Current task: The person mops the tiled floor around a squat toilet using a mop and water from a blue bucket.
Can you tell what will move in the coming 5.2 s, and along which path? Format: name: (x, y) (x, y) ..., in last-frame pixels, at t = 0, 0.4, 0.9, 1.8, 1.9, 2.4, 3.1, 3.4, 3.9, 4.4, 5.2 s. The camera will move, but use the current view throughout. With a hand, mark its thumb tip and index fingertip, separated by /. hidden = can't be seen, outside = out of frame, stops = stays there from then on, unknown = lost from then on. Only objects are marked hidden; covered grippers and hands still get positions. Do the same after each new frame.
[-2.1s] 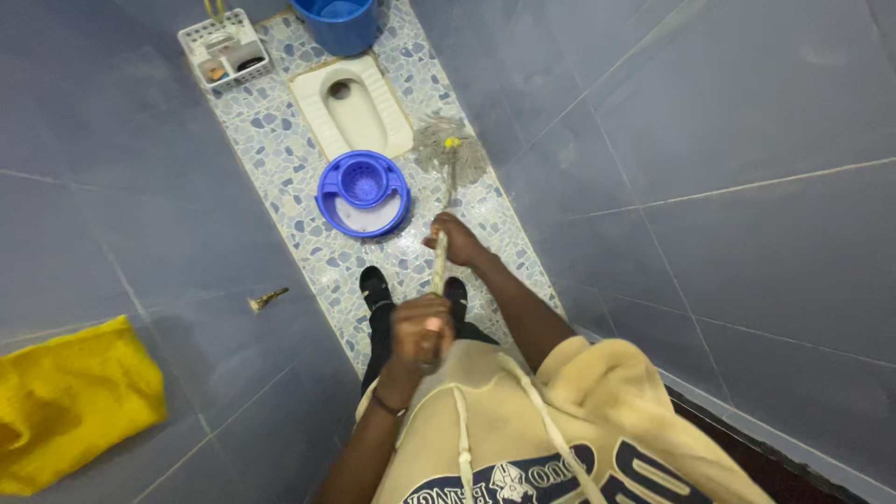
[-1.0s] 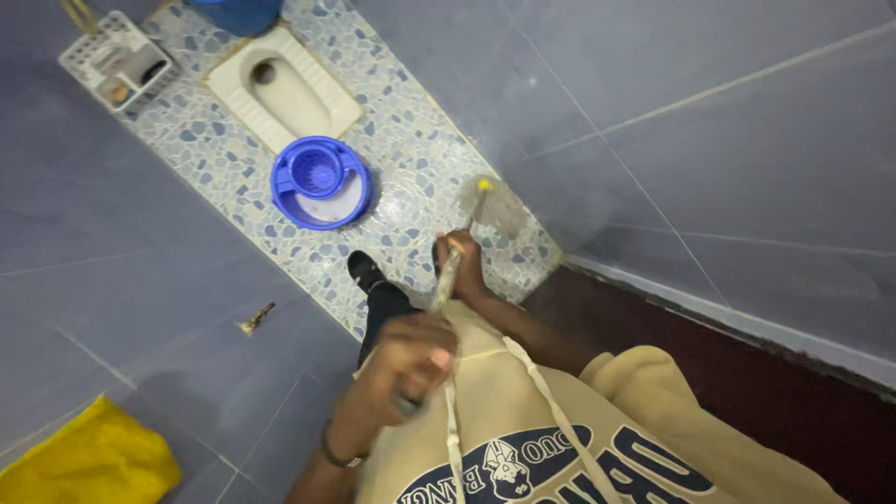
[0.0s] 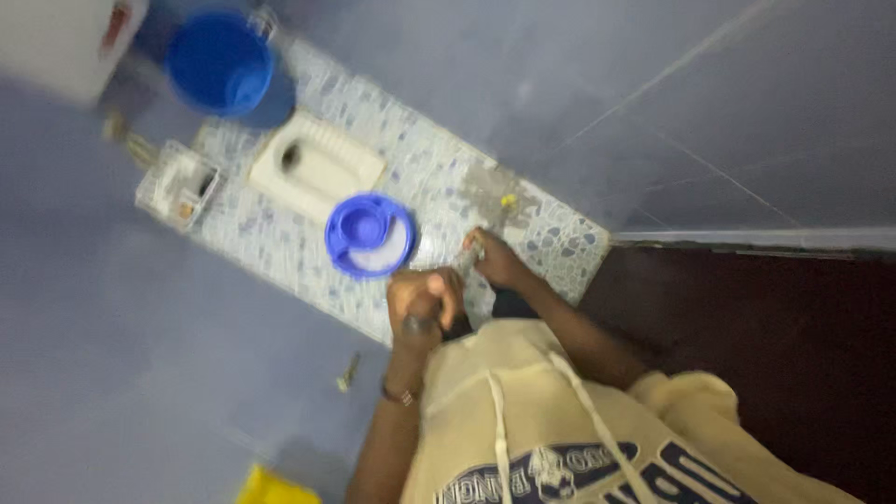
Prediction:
long-handled string mop: (476, 249) (547, 257) (671, 260) (659, 319) (653, 322) (632, 298) (531, 237) (444, 172) (547, 255) (590, 287) (503, 205)
left hand: (435, 285)/(446, 303) (520, 314)/(519, 294) (694, 354)/(709, 326) (620, 327)/(606, 320) (629, 326)/(603, 322) (600, 311)/(607, 304) (510, 250)/(512, 245) (428, 193)/(427, 186) (515, 267)/(520, 261) (559, 293)/(566, 285) (477, 213)/(480, 208)
right hand: (475, 260)/(466, 247) (504, 331)/(502, 297) (642, 344)/(622, 310) (792, 427)/(790, 435) (764, 421)/(759, 444) (766, 415)/(731, 423) (697, 343)/(664, 348) (563, 225)/(542, 254) (681, 342)/(682, 340) (660, 392)/(654, 393) (610, 259)/(596, 273)

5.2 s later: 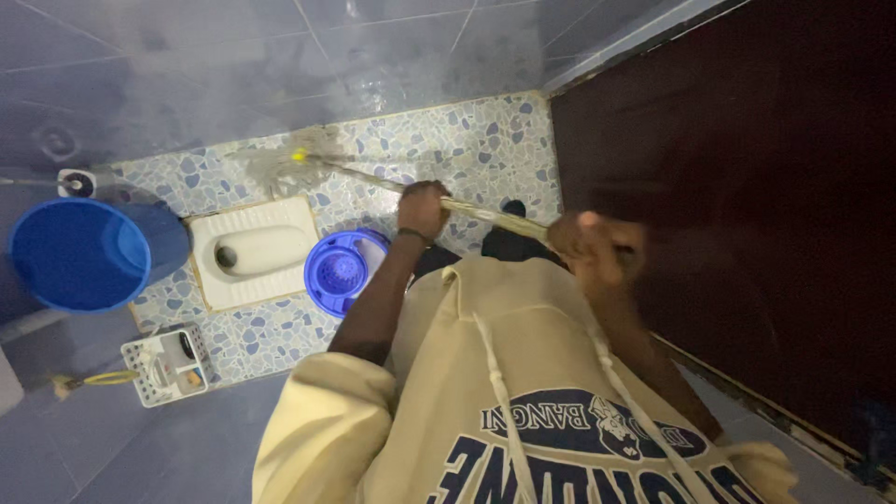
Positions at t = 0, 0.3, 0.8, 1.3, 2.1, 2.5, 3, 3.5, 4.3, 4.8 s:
long-handled string mop: (451, 204) (540, 222) (572, 216) (446, 226) (566, 221) (574, 209) (457, 218) (485, 221) (386, 185) (273, 208)
left hand: (446, 206)/(446, 199) (540, 221)/(539, 215) (572, 228)/(567, 216) (445, 226)/(447, 216) (563, 223)/(569, 212) (567, 216)/(565, 203) (463, 215)/(466, 208) (506, 217)/(509, 211) (402, 184)/(399, 170) (300, 190)/(300, 184)
right hand: (557, 222)/(553, 244) (671, 318)/(669, 339) (806, 285)/(797, 304) (608, 233)/(609, 266) (716, 331)/(687, 349) (836, 265)/(799, 274) (579, 250)/(588, 288) (656, 269)/(638, 312) (601, 145)/(590, 172) (283, 255)/(296, 259)

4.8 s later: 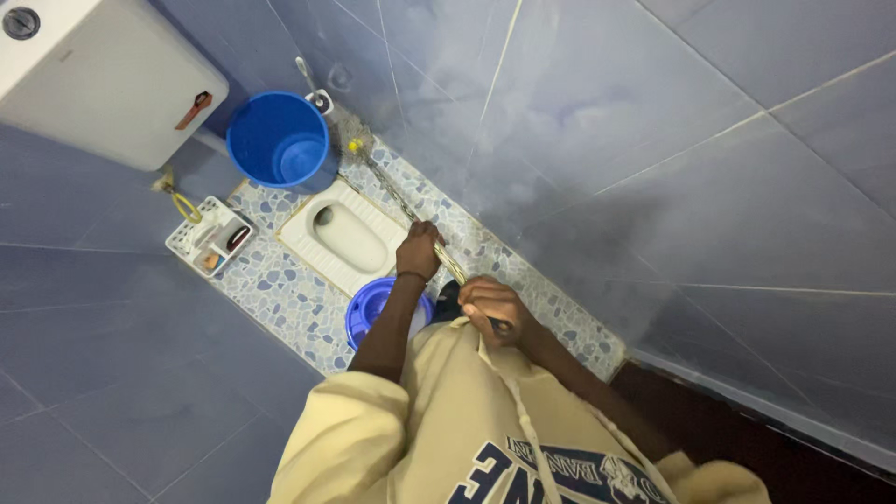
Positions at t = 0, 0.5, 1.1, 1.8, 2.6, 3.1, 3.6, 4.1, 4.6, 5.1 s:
long-handled string mop: (440, 251) (448, 253) (426, 220) (518, 293) (704, 431) (701, 450) (586, 372) (466, 309) (600, 385) (666, 448)
left hand: (436, 243)/(440, 240) (451, 246)/(443, 245) (457, 249)/(455, 240) (509, 298)/(509, 288) (668, 429)/(684, 421) (675, 448)/(676, 441) (557, 372)/(558, 364) (443, 295)/(451, 291) (572, 378)/(573, 368) (636, 446)/(639, 436)
right hand: (469, 306)/(474, 316) (490, 332)/(495, 317) (532, 300)/(522, 310) (565, 374)/(564, 382) (785, 499)/outside outside (738, 473)/(733, 453) (533, 395)/(548, 422) (690, 492)/outside outside

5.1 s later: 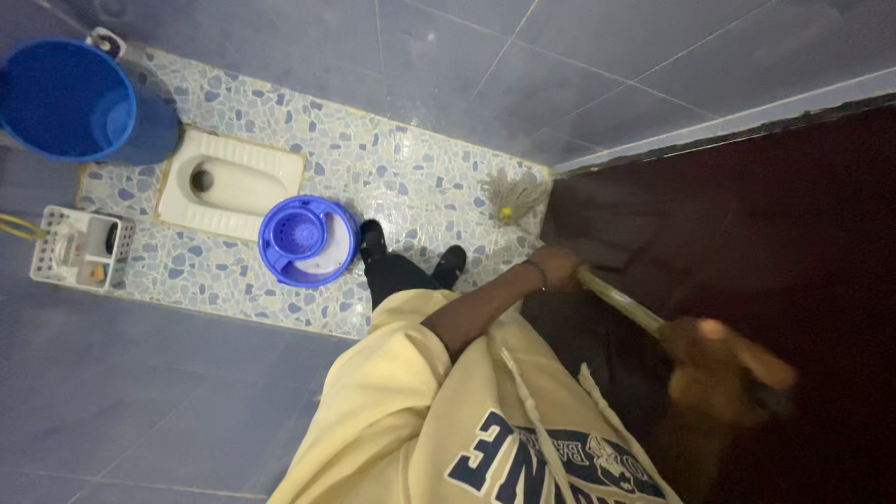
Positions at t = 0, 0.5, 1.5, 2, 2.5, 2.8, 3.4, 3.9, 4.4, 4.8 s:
long-handled string mop: (587, 279) (533, 267) (498, 246) (513, 270) (534, 280) (558, 308) (438, 253) (324, 236) (429, 260) (471, 248)
left hand: (580, 287)/(582, 276) (518, 269)/(514, 264) (496, 245)/(495, 238) (527, 275)/(518, 266) (542, 286)/(523, 280) (552, 315)/(552, 310) (434, 263)/(442, 256) (334, 225)/(328, 228) (435, 250)/(424, 252) (465, 257)/(456, 252)
right hand: (691, 341)/(683, 339) (681, 306)/(675, 298) (575, 311)/(570, 342) (471, 336)/(502, 358) (575, 347)/(569, 363) (681, 406)/(655, 403) (531, 300)/(518, 323) (350, 290)/(372, 308) (407, 329)/(431, 357) (424, 311)/(431, 293)

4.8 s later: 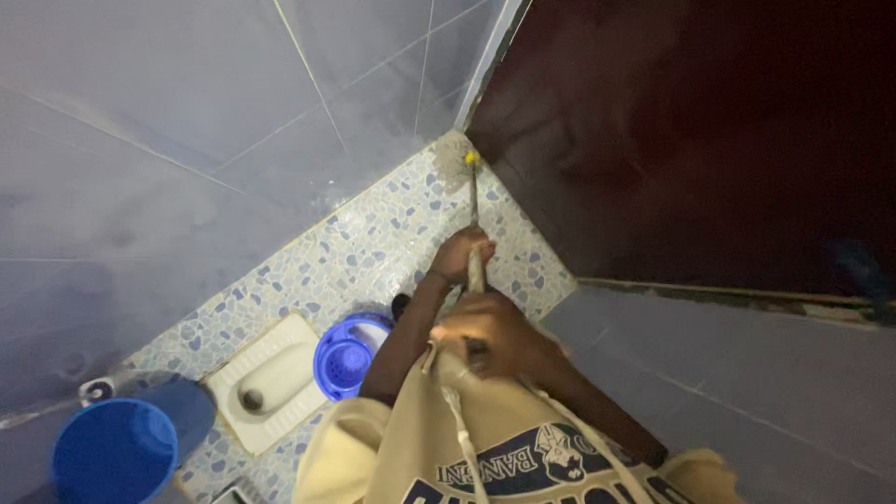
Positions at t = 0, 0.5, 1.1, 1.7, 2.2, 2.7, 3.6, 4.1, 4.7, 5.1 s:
long-handled string mop: (475, 256) (479, 241) (387, 250) (393, 276) (468, 285) (524, 327) (495, 330) (540, 352) (516, 331) (510, 313)
left hand: (488, 255)/(479, 257) (496, 248)/(487, 242) (363, 306)/(372, 329) (263, 287)/(288, 316) (462, 309)/(438, 331) (668, 447)/(637, 469) (523, 329)/(539, 346) (521, 319)/(533, 316) (490, 284)/(499, 269) (478, 269)/(480, 257)
right hand: (451, 354)/(445, 337) (520, 270)/(522, 287) (375, 252)/(397, 252) (399, 283)/(403, 281) (468, 289)/(463, 277) (504, 328)/(502, 324) (520, 321)/(510, 327) (553, 379)/(542, 370) (527, 441)/(520, 414) (519, 425)/(500, 409)

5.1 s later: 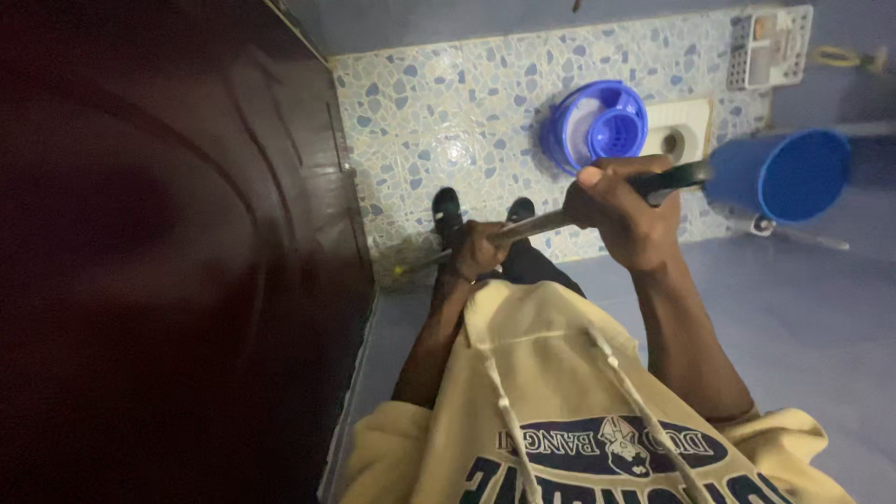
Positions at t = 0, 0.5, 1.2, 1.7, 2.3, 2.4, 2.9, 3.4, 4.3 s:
long-handled string mop: (508, 234) (484, 228) (543, 250) (527, 244) (508, 230) (512, 245) (518, 259) (514, 233) (555, 261)
left hand: (510, 236)/(501, 242) (497, 204)/(487, 214) (541, 254)/(530, 257) (526, 236)/(515, 240) (515, 208)/(498, 222) (523, 224)/(505, 238) (515, 251)/(503, 265) (530, 218)/(519, 219) (545, 243)/(556, 214)
right hand: (594, 176)/(611, 219) (522, 343)/(565, 356) (636, 200)/(654, 242) (631, 259)/(660, 297) (577, 291)/(607, 317) (579, 294)/(614, 319) (562, 224)/(573, 264) (587, 300)/(603, 320) (558, 285)/(589, 301)

